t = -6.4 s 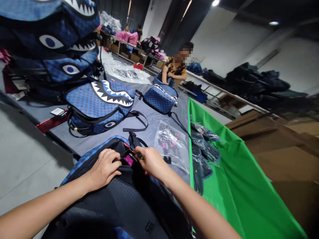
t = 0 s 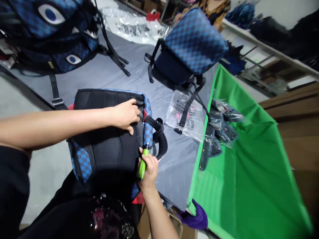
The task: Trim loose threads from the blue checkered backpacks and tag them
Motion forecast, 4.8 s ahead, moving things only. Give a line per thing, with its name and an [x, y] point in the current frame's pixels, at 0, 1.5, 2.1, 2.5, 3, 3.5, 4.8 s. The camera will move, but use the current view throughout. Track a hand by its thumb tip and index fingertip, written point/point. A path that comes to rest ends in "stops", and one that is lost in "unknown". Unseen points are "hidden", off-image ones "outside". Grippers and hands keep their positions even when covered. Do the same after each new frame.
blue checkered shark backpack: [110, 139] [112, 132] [113, 131] [112, 135] [108, 157] [136, 207] [138, 183]
green pen-shaped thread trimmer: [143, 164] [158, 144] [159, 141] [157, 142] [160, 180] [161, 178] [159, 173]
left hand: [133, 136]/[133, 125] [137, 140]/[134, 141] [137, 140]/[134, 140] [138, 143]/[134, 140] [133, 145]/[124, 142] [142, 169]/[140, 160] [140, 148]/[161, 136]
right hand: [141, 160]/[142, 156] [146, 138]/[145, 141] [146, 136]/[145, 141] [145, 137]/[145, 141] [147, 162]/[157, 153] [157, 172]/[150, 167] [149, 172]/[147, 162]

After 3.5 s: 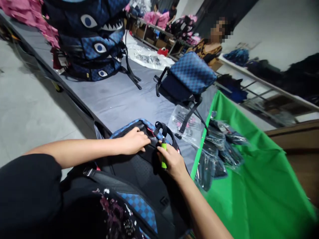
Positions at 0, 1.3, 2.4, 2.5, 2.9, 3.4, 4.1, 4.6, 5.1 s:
blue checkered shark backpack: [142, 176] [144, 162] [144, 156] [144, 156] [144, 155] [142, 153] [143, 154] [145, 158] [144, 159]
green pen-shaped thread trimmer: [164, 154] [162, 150] [156, 147] [156, 147] [157, 148] [158, 148] [158, 148] [151, 144] [153, 143]
left hand: [149, 149]/[148, 144] [147, 138]/[166, 129] [150, 137]/[163, 124] [150, 138]/[163, 123] [150, 137]/[163, 123] [151, 136]/[171, 130] [146, 133]/[163, 124] [142, 135]/[159, 121] [142, 137]/[160, 121]
right hand: [161, 151]/[156, 145] [154, 150]/[154, 142] [152, 146]/[148, 142] [151, 146]/[148, 143] [152, 146]/[149, 144] [153, 147]/[151, 143] [152, 146]/[149, 141] [148, 143]/[145, 138] [148, 141]/[145, 138]

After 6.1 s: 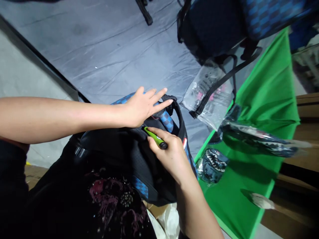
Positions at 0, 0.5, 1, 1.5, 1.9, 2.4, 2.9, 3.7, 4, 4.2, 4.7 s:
blue checkered shark backpack: [140, 151] [139, 150] [134, 147] [136, 145] [142, 156] [144, 158] [146, 157] [147, 156] [148, 155] [149, 152] [147, 149]
green pen-shaped thread trimmer: [156, 137] [160, 139] [152, 140] [150, 137] [153, 135] [150, 134] [148, 134] [147, 130] [147, 133] [148, 134] [140, 126]
left hand: [147, 122]/[172, 101] [147, 122]/[172, 102] [143, 122]/[168, 102] [142, 122]/[168, 101] [142, 121]/[170, 100] [128, 122]/[161, 97] [132, 113]/[160, 97] [128, 112]/[161, 96] [125, 112]/[159, 92] [125, 113]/[151, 84] [126, 112]/[152, 85]
right hand: [150, 136]/[146, 129] [153, 139]/[145, 130] [151, 139]/[143, 129] [149, 138]/[142, 129] [150, 136]/[144, 128] [145, 133]/[141, 125] [144, 134]/[139, 128] [142, 131]/[137, 122] [143, 132]/[138, 123] [144, 134]/[138, 124] [135, 127]/[130, 118]

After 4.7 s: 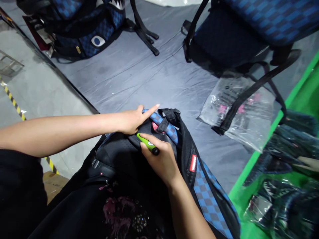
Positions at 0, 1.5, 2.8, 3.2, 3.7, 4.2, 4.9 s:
blue checkered shark backpack: [157, 169] [154, 171] [153, 169] [153, 171] [151, 174] [148, 170] [145, 168]
green pen-shaped thread trimmer: [148, 143] [150, 144] [146, 144] [149, 146] [164, 156] [152, 147] [240, 148]
right hand: [143, 144]/[138, 136] [144, 143]/[139, 135] [143, 143]/[138, 136] [144, 144]/[138, 136] [157, 152]/[152, 144] [144, 144]/[140, 137] [237, 147]/[234, 139]

